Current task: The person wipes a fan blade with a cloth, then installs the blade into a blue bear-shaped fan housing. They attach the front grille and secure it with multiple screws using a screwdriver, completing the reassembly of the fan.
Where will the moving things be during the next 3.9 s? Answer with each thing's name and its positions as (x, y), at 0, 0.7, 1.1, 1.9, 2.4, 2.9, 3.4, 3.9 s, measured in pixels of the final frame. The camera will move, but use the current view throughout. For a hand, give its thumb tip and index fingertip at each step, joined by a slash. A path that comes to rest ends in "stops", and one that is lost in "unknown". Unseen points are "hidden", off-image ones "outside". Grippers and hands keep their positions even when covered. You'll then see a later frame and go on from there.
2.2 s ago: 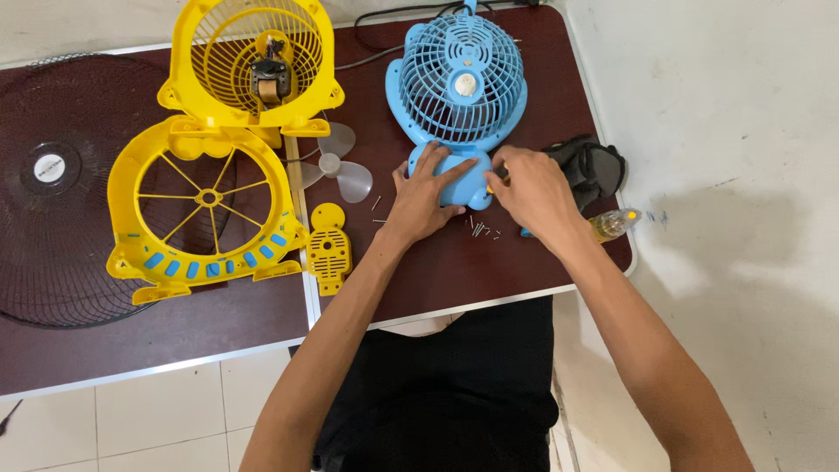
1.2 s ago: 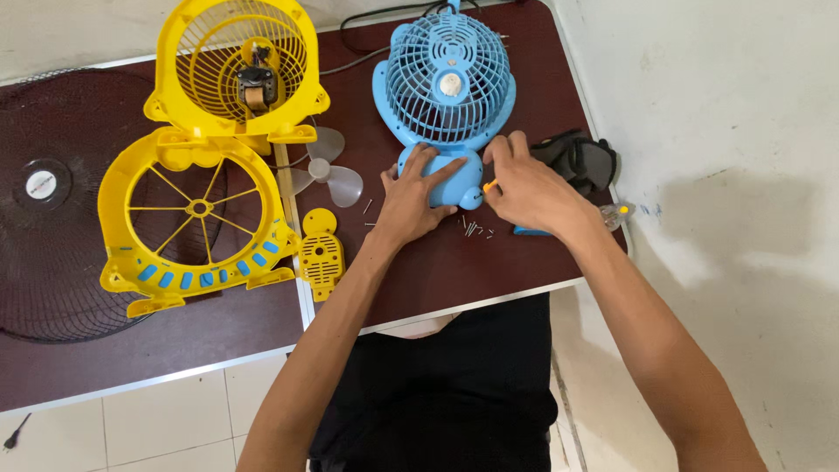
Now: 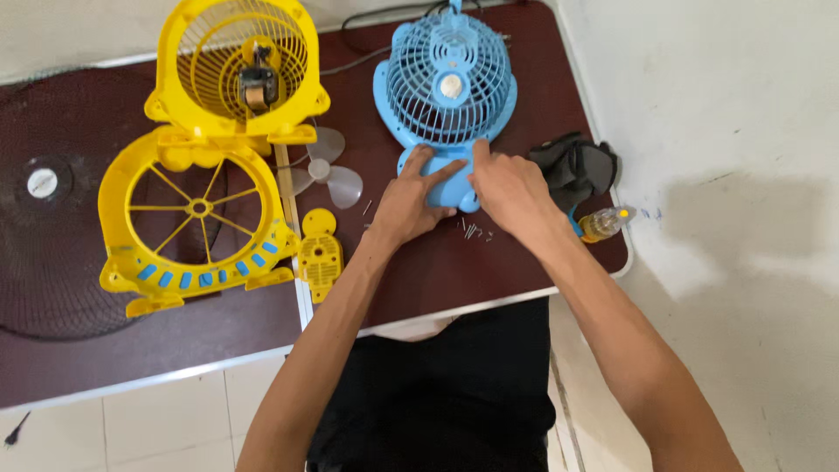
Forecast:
right hand: (473, 181)/(488, 163) (480, 193)/(494, 179) (479, 184)/(489, 173) (478, 181)/(497, 173) (479, 183)/(491, 171) (474, 190)/(480, 174) (477, 191)/(487, 173) (473, 179)/(477, 174)

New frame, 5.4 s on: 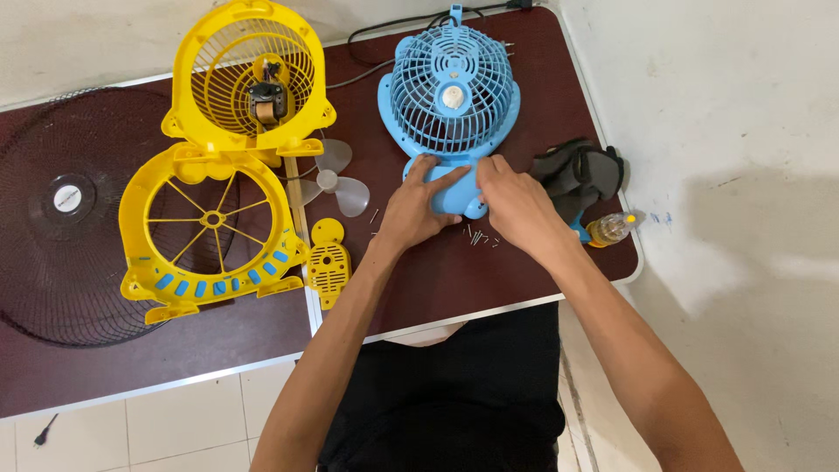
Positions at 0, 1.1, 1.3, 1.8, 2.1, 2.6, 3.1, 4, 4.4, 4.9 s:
small black and orange screwdriver: (482, 195) (504, 188) (516, 193) (530, 208) (528, 207) (495, 213) (496, 212) (458, 176) (451, 170) (425, 172)
left hand: (457, 226)/(466, 168) (459, 224)/(471, 166) (459, 223)/(470, 165) (449, 223)/(462, 220) (449, 228)/(462, 220) (405, 204)/(407, 198) (404, 195)/(414, 192) (411, 207)/(415, 198) (399, 200)/(398, 181) (384, 202)/(381, 182)
right hand: (492, 193)/(486, 179) (495, 183)/(509, 178) (509, 191)/(519, 185) (525, 211)/(532, 203) (529, 208)/(530, 201) (493, 214)/(495, 204) (495, 212)/(496, 205) (448, 181)/(453, 165) (441, 175)/(448, 156) (414, 180)/(419, 160)

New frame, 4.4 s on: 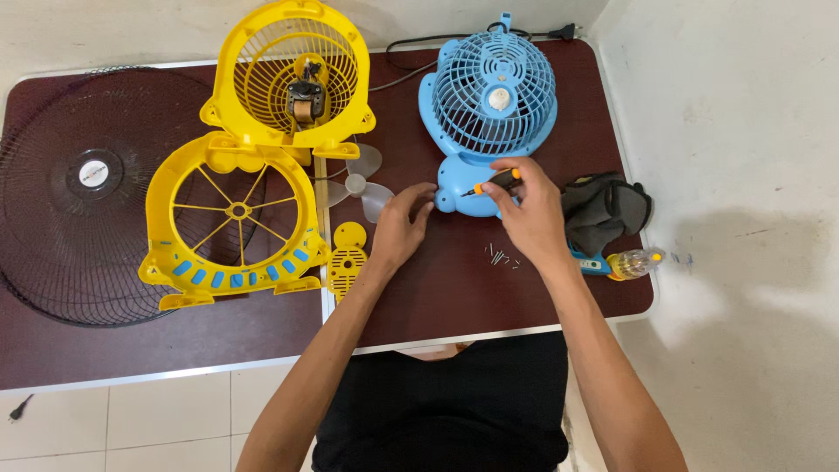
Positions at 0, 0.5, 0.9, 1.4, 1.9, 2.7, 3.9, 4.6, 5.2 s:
small black and orange screwdriver: (494, 182) (467, 181) (457, 179) (459, 172) (450, 172) (439, 175) (447, 174) hidden hidden
left hand: (432, 204)/(434, 185) (416, 205)/(416, 184) (419, 202)/(419, 182) (417, 198)/(416, 178) (394, 214)/(394, 197) (404, 215)/(404, 201) stops
right hand: (485, 185)/(493, 167) (455, 186)/(462, 167) (449, 189)/(447, 170) (440, 173)/(469, 170) (442, 188)/(462, 176) (429, 187)/(447, 173) (438, 182)/(459, 171) (452, 184)/(445, 169) (427, 175)/(433, 152)

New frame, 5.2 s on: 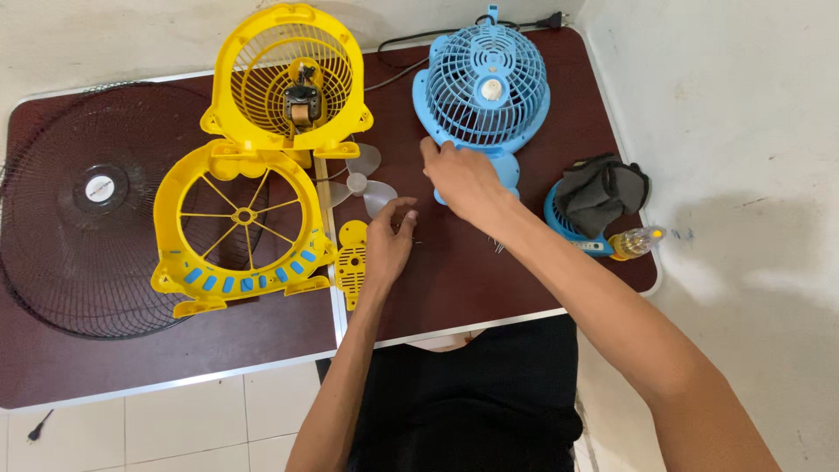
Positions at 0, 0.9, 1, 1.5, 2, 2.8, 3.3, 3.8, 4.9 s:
left hand: (413, 215)/(413, 202) (408, 211)/(408, 198) (409, 213)/(410, 200) (440, 197)/(438, 170) (455, 187)/(457, 162) (465, 188)/(465, 170) (465, 183)/(467, 165) (467, 187)/(468, 174) (454, 171)/(454, 174)
right hand: (430, 172)/(435, 149) (443, 171)/(461, 154) (444, 166)/(464, 154) (467, 178)/(472, 168) (492, 174)/(490, 165) (483, 196)/(485, 164) stops

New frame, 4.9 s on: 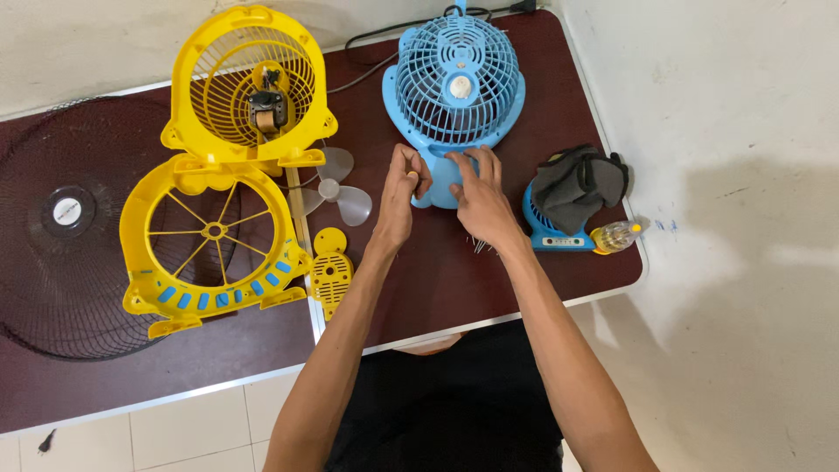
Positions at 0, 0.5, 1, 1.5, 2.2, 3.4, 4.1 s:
left hand: (415, 167)/(417, 170) (426, 168)/(434, 168) (423, 176)/(423, 165) (409, 182)/(421, 167) (407, 180)/(421, 163) (411, 182)/(430, 168) (411, 179)/(428, 169)

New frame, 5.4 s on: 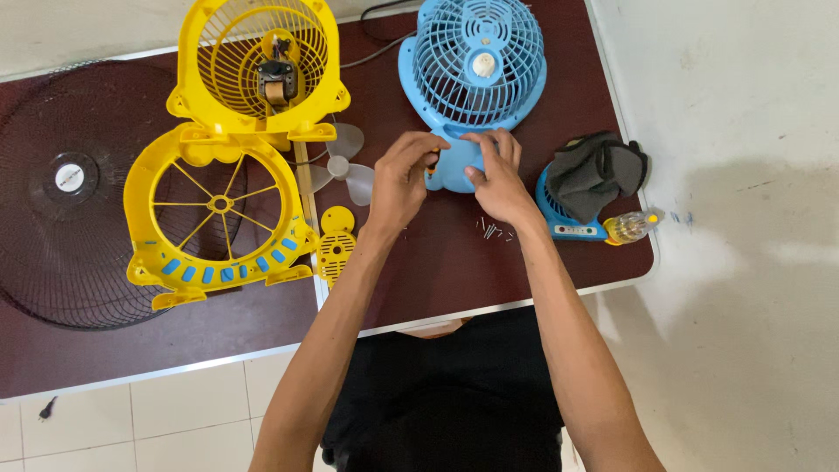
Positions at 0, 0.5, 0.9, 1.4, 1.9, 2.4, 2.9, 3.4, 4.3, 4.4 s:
left hand: (426, 160)/(445, 144) (435, 155)/(444, 146) (446, 156)/(441, 139) (429, 159)/(449, 143) (445, 161)/(451, 145) (435, 158)/(448, 141) (425, 161)/(440, 150) (436, 158)/(436, 135) (432, 157)/(435, 143) (423, 158)/(435, 144)

